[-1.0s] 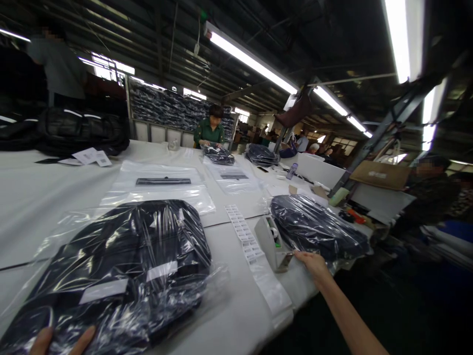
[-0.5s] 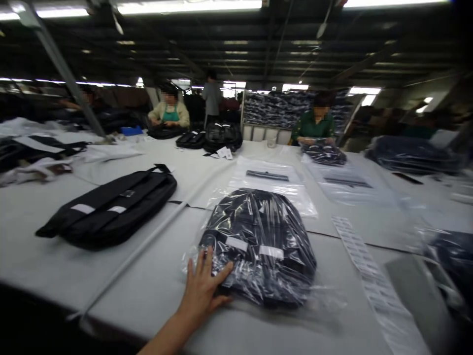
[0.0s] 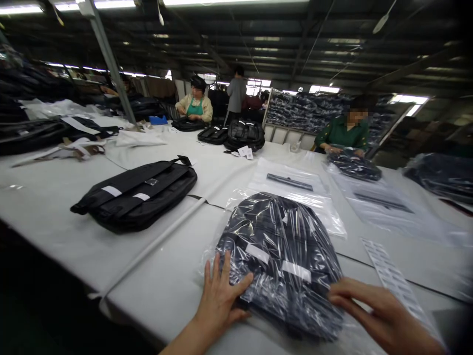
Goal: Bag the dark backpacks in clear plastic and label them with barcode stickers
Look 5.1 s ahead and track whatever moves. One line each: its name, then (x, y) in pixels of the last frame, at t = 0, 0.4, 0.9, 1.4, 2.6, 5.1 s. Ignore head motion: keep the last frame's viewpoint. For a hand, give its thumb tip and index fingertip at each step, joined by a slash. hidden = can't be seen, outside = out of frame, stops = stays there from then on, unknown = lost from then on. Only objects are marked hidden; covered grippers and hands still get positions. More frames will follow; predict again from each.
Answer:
piece of clear tape: (325, 295) (229, 254) (231, 241) hidden hidden hidden
left hand: (241, 313)/(254, 275) (241, 317)/(253, 271) (245, 322)/(253, 275) (226, 302)/(234, 274) (220, 220)/(218, 223) unknown
right hand: (316, 296)/(318, 304) (236, 262)/(233, 268) (232, 261)/(237, 248) (225, 268)/(236, 261) (399, 296)/(400, 288) (349, 309)/(368, 293)

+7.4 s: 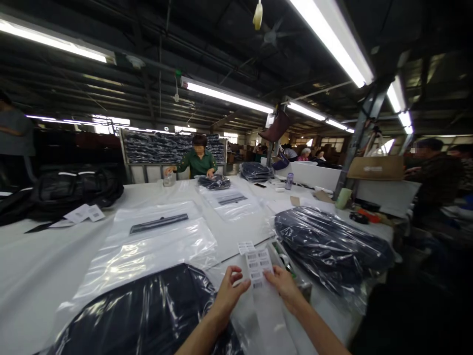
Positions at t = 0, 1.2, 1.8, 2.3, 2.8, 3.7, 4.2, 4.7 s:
strip of barcode stickers: (259, 270) hidden (239, 267) stops
small white barcode sticker: hidden hidden hidden (214, 286) (179, 290) (144, 315) stops

